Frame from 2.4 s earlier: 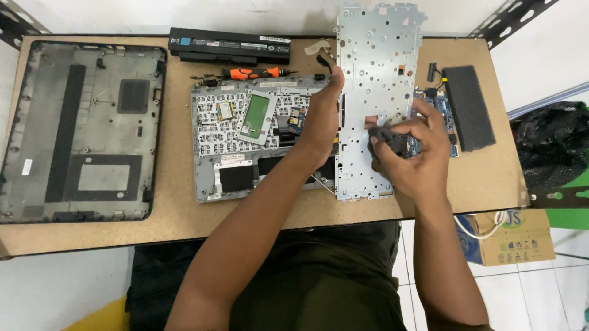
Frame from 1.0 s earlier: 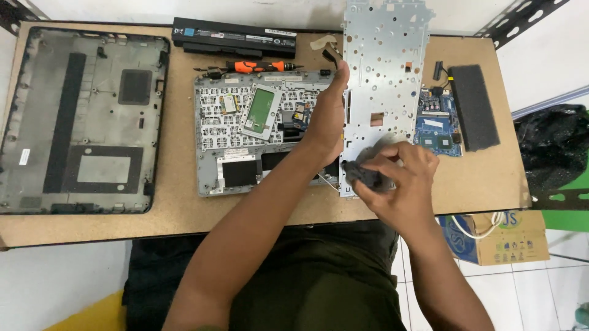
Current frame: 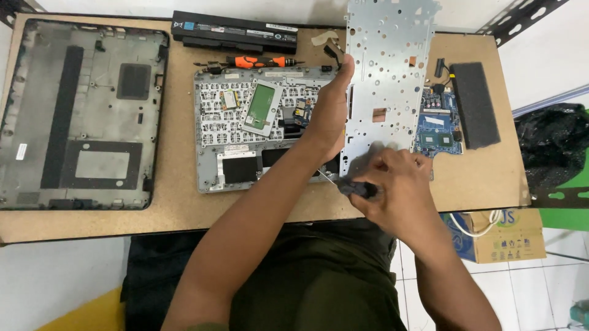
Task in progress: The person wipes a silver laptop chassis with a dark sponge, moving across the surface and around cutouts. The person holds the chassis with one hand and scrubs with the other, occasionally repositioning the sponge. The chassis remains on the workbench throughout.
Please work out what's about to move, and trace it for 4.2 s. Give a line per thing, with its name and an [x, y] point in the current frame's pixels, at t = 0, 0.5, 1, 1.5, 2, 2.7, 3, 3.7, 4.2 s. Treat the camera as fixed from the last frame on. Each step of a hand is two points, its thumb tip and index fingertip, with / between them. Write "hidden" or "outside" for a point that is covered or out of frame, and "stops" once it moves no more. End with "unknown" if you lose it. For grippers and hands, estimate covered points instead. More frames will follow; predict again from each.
small dark sponge: [357, 187] [352, 180] [355, 158] [370, 178] [357, 193] [363, 190] [382, 186] [385, 186] [398, 180]
right hand: [351, 196]/[352, 182] [349, 188]/[346, 175] [345, 158]/[353, 159] [364, 188]/[369, 173] [357, 207]/[348, 195] [365, 200]/[352, 189] [384, 196]/[375, 182] [393, 196]/[376, 182] [396, 196]/[390, 173]

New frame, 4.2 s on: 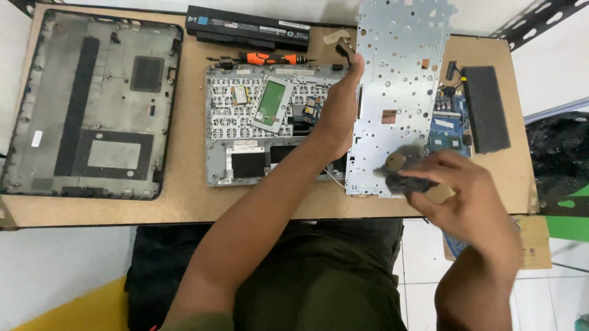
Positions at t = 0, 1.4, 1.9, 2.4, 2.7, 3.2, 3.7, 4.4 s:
silver perforated laptop chassis plate: [396, 93] [376, 96] [354, 98] stops
small dark sponge: [408, 181] [428, 64] [390, 97] [370, 132] [388, 107] [365, 102] [357, 100] [355, 95]
left hand: [359, 58]/[358, 60] [366, 76]/[364, 65] [343, 97]/[339, 74] [333, 103]/[336, 86] [335, 101]/[338, 84] [340, 94]/[335, 78] [343, 99]/[339, 77] [332, 67]/[328, 65]
right hand: [405, 196]/[400, 173] [423, 60]/[433, 61] [392, 95]/[404, 87] [355, 131]/[365, 128] [387, 107]/[399, 104] [352, 108]/[355, 89] [355, 99]/[352, 93] [359, 96]/[354, 78]

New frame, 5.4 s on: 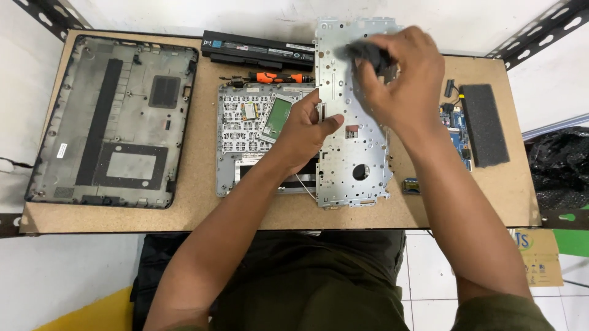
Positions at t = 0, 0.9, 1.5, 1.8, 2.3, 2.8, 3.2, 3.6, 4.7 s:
small dark sponge: [367, 55] [338, 62] [373, 33] [358, 104] [360, 108] [378, 110] [391, 92] [394, 68] [391, 66]
left hand: [345, 117]/[344, 92] [346, 118]/[345, 106] [347, 119]/[350, 102] [338, 98]/[344, 82] [337, 98]/[345, 85] [338, 115]/[342, 102] [347, 116]/[350, 99] [348, 113]/[345, 111] [349, 113]/[351, 100]
right hand: [366, 57]/[358, 43] [331, 66]/[329, 62] [372, 39]/[374, 26] [352, 112]/[349, 96] [361, 109]/[356, 95] [374, 114]/[377, 104] [388, 96]/[395, 78] [389, 68]/[403, 58] [382, 65]/[387, 58]

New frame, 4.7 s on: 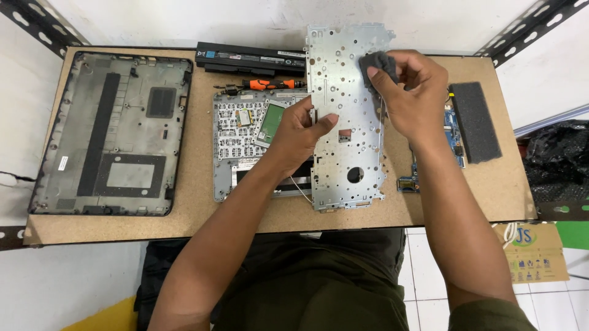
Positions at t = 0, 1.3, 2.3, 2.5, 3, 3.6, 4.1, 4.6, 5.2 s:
small dark sponge: [377, 68] [383, 39] [405, 137] [374, 160] [382, 158] [379, 181] stops
left hand: [339, 115]/[341, 103] [338, 116]/[318, 125] [337, 118]/[330, 115] [338, 119]/[339, 102] [328, 122]/[330, 110] [336, 120]/[338, 107] stops
right hand: [369, 68]/[373, 61] [376, 36]/[386, 29] [398, 136]/[403, 121] [368, 167]/[370, 151] [377, 162]/[379, 149] [372, 190]/[369, 176] [367, 195]/[366, 182] [370, 185]/[369, 175] [367, 192]/[369, 182]

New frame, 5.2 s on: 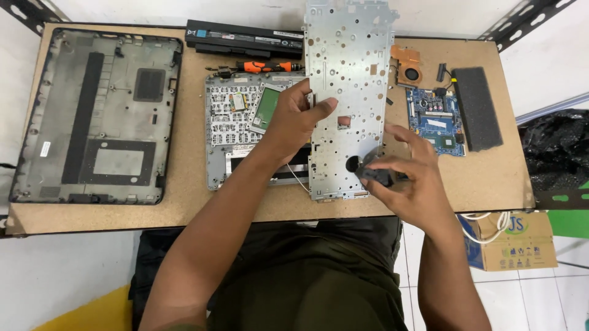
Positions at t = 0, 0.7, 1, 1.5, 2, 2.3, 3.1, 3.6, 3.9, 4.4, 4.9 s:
small dark sponge: [375, 173] [375, 175] [377, 172] [375, 174] [383, 166] [379, 167] [343, 172] [336, 170] [351, 154] [338, 179] [333, 187]
right hand: [365, 180]/[367, 170] [363, 181]/[370, 171] [361, 178]/[370, 169] [364, 179]/[370, 172] [367, 166]/[373, 160] [374, 163]/[384, 159] [334, 167]/[333, 161] [328, 165]/[322, 159] [342, 155]/[338, 146] [324, 180]/[320, 175] [322, 186]/[318, 183]

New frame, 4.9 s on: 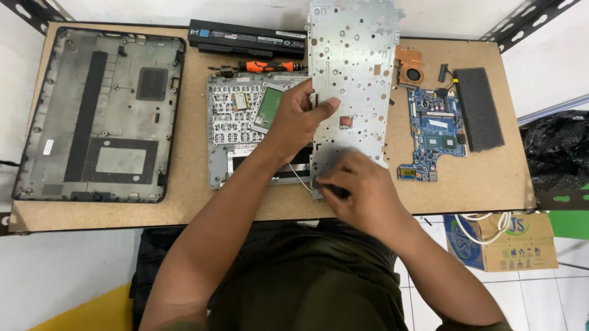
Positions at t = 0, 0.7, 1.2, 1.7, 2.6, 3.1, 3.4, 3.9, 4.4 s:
small dark sponge: [333, 187] [408, 112] [372, 130] [369, 127] [375, 120] [377, 120] [367, 141] [380, 140] [384, 133]
left hand: [335, 105]/[338, 92] [334, 104]/[336, 92] [328, 105]/[330, 91] [334, 104]/[337, 85] [335, 104]/[338, 85] [334, 103]/[336, 86] [328, 103]/[330, 92] [326, 100]/[331, 92] [323, 103]/[328, 96]
right hand: [322, 185]/[319, 183] [402, 106]/[407, 98] [358, 125]/[363, 120] [357, 121]/[357, 117] [365, 114]/[366, 108] [368, 115]/[369, 109] [358, 135]/[358, 130] [370, 134]/[371, 129] [374, 133]/[375, 128]

